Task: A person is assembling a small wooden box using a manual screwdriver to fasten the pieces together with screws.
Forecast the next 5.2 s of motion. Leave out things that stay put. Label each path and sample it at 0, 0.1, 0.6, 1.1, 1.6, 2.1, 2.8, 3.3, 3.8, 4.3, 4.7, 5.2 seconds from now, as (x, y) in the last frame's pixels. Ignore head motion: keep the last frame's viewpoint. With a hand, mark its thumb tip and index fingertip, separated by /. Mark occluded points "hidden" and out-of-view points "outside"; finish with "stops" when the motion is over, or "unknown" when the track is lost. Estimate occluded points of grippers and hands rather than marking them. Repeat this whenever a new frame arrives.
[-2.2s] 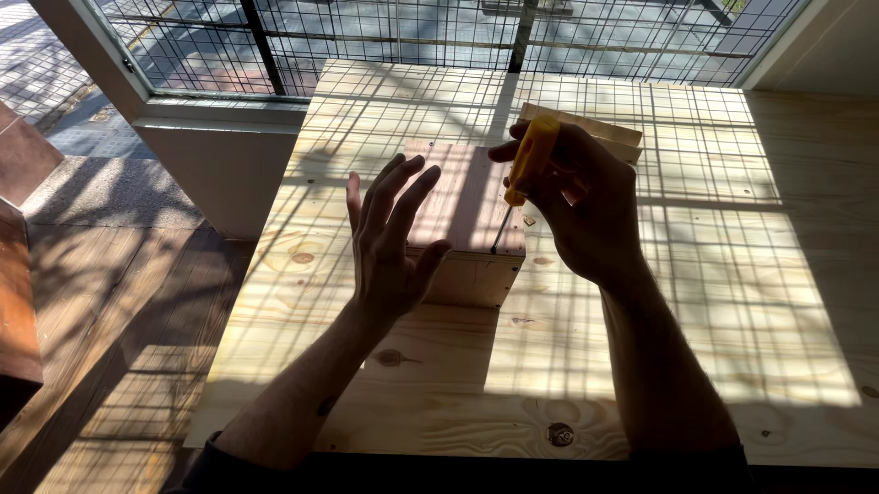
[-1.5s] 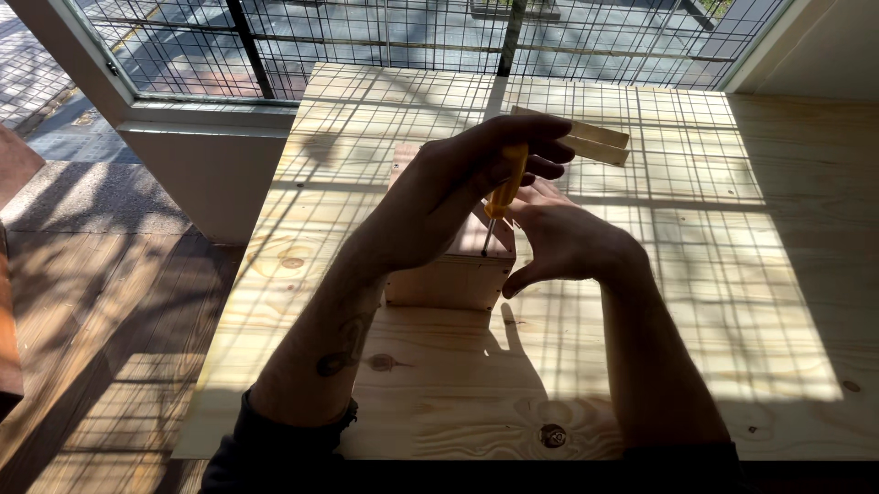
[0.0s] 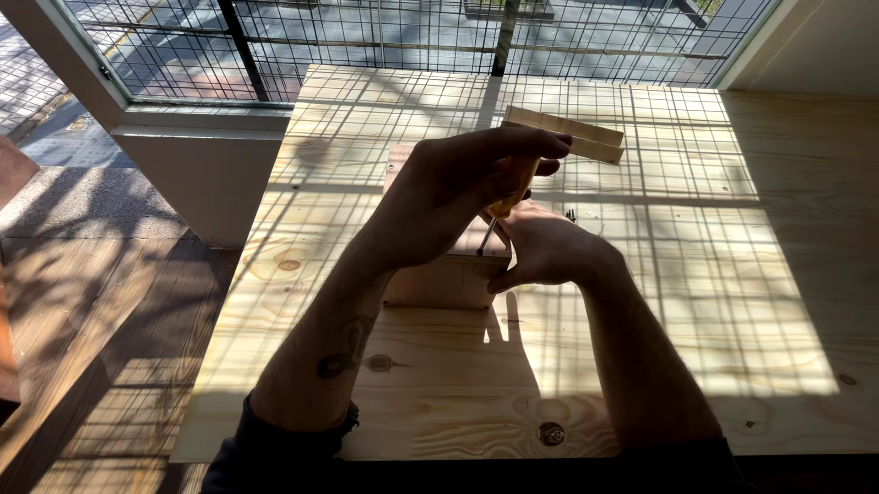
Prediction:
yellow-handled screwdriver: (510, 192) (514, 189) (516, 194) (511, 181) (490, 173) (512, 179) (501, 174) (515, 175) (514, 182) (513, 179) (490, 166) (501, 169)
left hand: (516, 174)/(553, 147) (533, 177)/(551, 136) (533, 171)/(582, 153) (536, 184)/(560, 131) (537, 174)/(499, 65) (544, 187)/(537, 104) (545, 184)/(524, 85) (550, 192)/(530, 75) (530, 183)/(549, 120) (520, 174)/(560, 113) (490, 165)/(536, 96) (515, 161)/(543, 106)
right hand: (490, 294)/(488, 238) (489, 295)/(491, 243) (490, 290)/(481, 254) (491, 289)/(498, 256) (492, 294)/(464, 202) (492, 291)/(482, 227) (491, 294)/(466, 201) (492, 291)/(515, 254) (491, 290)/(487, 241) (491, 292)/(471, 241) (490, 297)/(455, 201) (491, 294)/(460, 201)

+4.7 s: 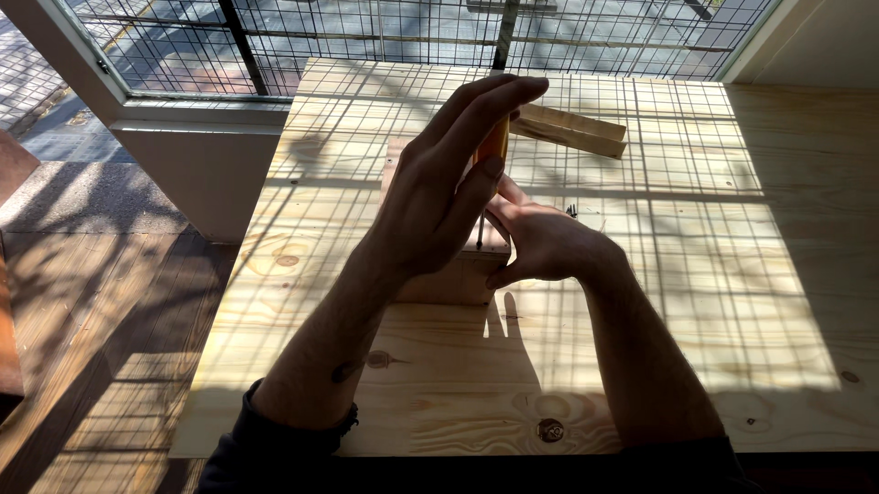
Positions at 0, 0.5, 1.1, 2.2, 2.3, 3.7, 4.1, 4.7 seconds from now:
left hand: (489, 161)/(537, 90) (515, 157)/(543, 100) (480, 168)/(538, 131) (521, 161)/(515, 79) (541, 177)/(516, 91) (526, 170)/(513, 82) (529, 164)/(515, 87) (504, 155)/(505, 68)

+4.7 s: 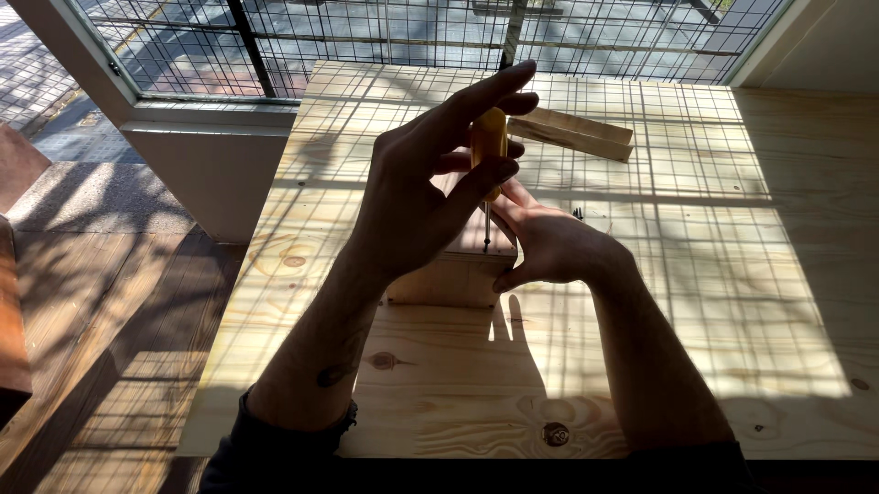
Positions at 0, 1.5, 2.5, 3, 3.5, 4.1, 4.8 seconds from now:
yellow-handled screwdriver: (489, 165) (418, 116) (384, 151) (404, 155) (448, 165) (457, 175) (449, 161)
small wooden box: (452, 232) (452, 232) (452, 232) (460, 219) (467, 218) stops
small black screw: (488, 244) (576, 194) hidden hidden hidden hidden hidden
small black screw: hidden (389, 245) (389, 245) (389, 245) (389, 245) (443, 248) (433, 246)
left hand: (511, 157)/(514, 70) (441, 108)/(409, 30) (408, 144)/(395, 90) (427, 143)/(428, 90) (465, 159)/(479, 94) (469, 169)/(495, 104) (446, 130)/(481, 97)
right hand: (494, 295)/(464, 185) (575, 193)/(576, 191) (467, 288)/(447, 174) (502, 258)/(463, 188) (484, 277)/(471, 175) stops

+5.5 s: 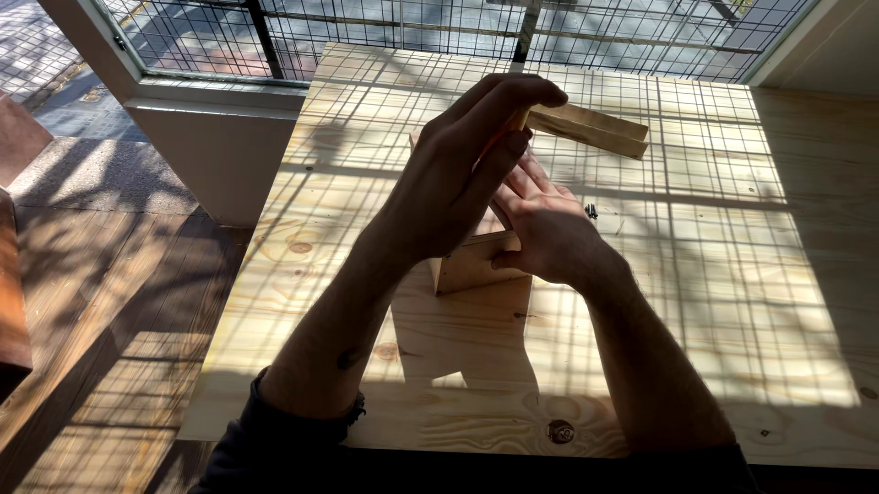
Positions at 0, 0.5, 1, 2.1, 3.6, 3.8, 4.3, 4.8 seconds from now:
yellow-handled screwdriver: (475, 141) (475, 137) (494, 157) (499, 155) (506, 145) (483, 144) (480, 145) (487, 142)
small black screw: (470, 231) (469, 229) (486, 230) (482, 229) (496, 225) (488, 225) (491, 224) (482, 224)
left hand: (511, 136)/(558, 104) (523, 121)/(503, 46) (521, 147)/(537, 90) (506, 129)/(546, 92) (504, 125)/(556, 75) (538, 158)/(487, 14) (483, 116)/(521, 70) (479, 112)/(532, 57)

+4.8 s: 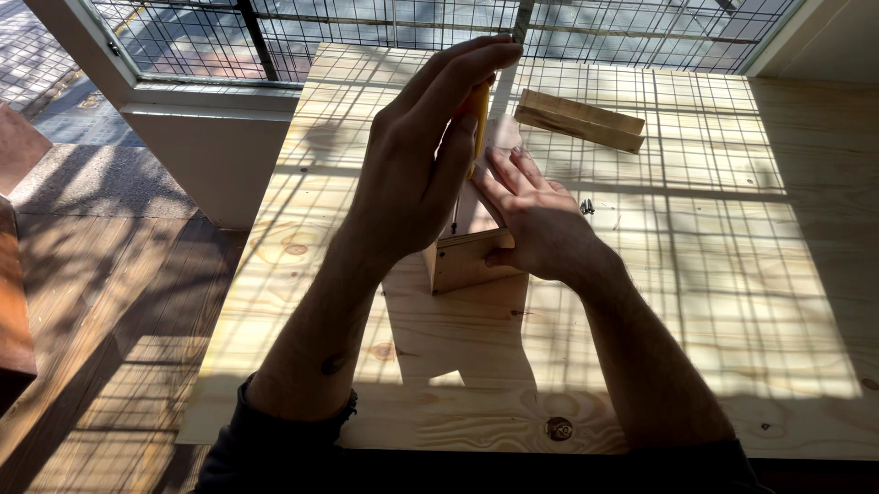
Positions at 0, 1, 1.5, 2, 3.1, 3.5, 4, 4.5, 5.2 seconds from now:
yellow-handled screwdriver: (472, 141) (478, 141) (456, 132) (468, 139) (458, 130) (436, 126) (397, 79) (396, 85) (408, 92)
small black screw: (455, 228) (453, 226) (454, 223) (454, 223) (456, 222) (453, 222) (461, 199) (591, 182) (595, 228)
left hand: (463, 111)/(515, 54) (463, 121)/(514, 47) (449, 126)/(496, 30) (457, 130)/(518, 76) (512, 133)/(445, 8) (478, 120)/(445, 16) (433, 70)/outside (427, 74)/(377, 11) (438, 87)/(401, 8)
right hand: (484, 268)/(475, 165) (486, 267)/(474, 165) (484, 265)/(472, 165) (485, 267)/(476, 164) (458, 270)/(459, 165) (443, 230)/(463, 228) (470, 195)/(468, 202) (588, 177)/(597, 182) (598, 232)/(610, 232)

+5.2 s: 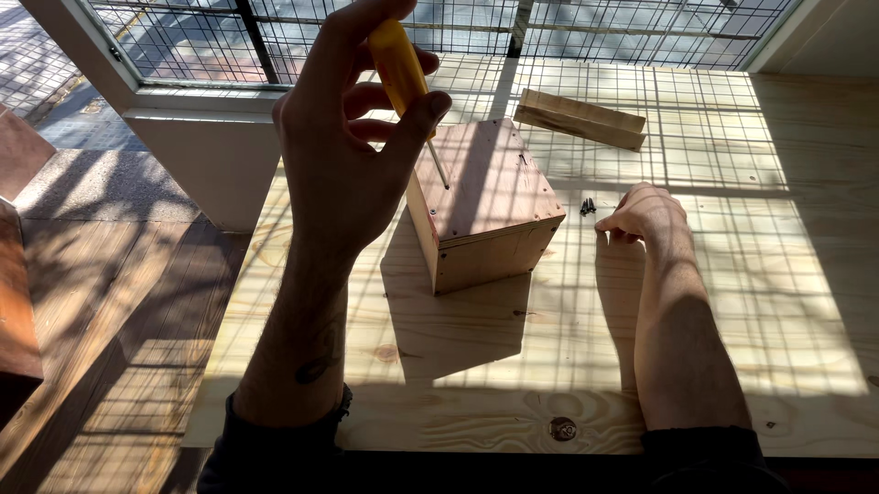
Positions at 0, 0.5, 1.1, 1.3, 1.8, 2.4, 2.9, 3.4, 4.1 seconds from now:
yellow-handled screwdriver: (411, 96) (407, 89) (391, 126) (400, 138) (359, 155) (377, 134) (503, 160) (508, 164) (519, 171)
small wooden box: (481, 206) (481, 206) (481, 206) (479, 206) (451, 218) (450, 223) stops
small black screw: (434, 211) (434, 211) (434, 211) (434, 211) (434, 211) (434, 211) (434, 211) (493, 247) (492, 247)
left hand: (440, 91)/(403, 14) (429, 85)/(401, 19) (419, 119)/(405, 85) (429, 135)/(418, 116) (380, 159)/(364, 157) (425, 126)/(384, 138) (518, 160)/(524, 109) (523, 153)/(538, 82) (524, 149)/(554, 97)
right hand: (601, 232)/(613, 231) (602, 194)/(607, 204) (521, 237)/(539, 225) (518, 237)/(530, 223) (538, 208)/(541, 200) (522, 191)/(527, 186) (511, 183)/(504, 192) (506, 184)/(497, 192) (506, 189)/(529, 214)

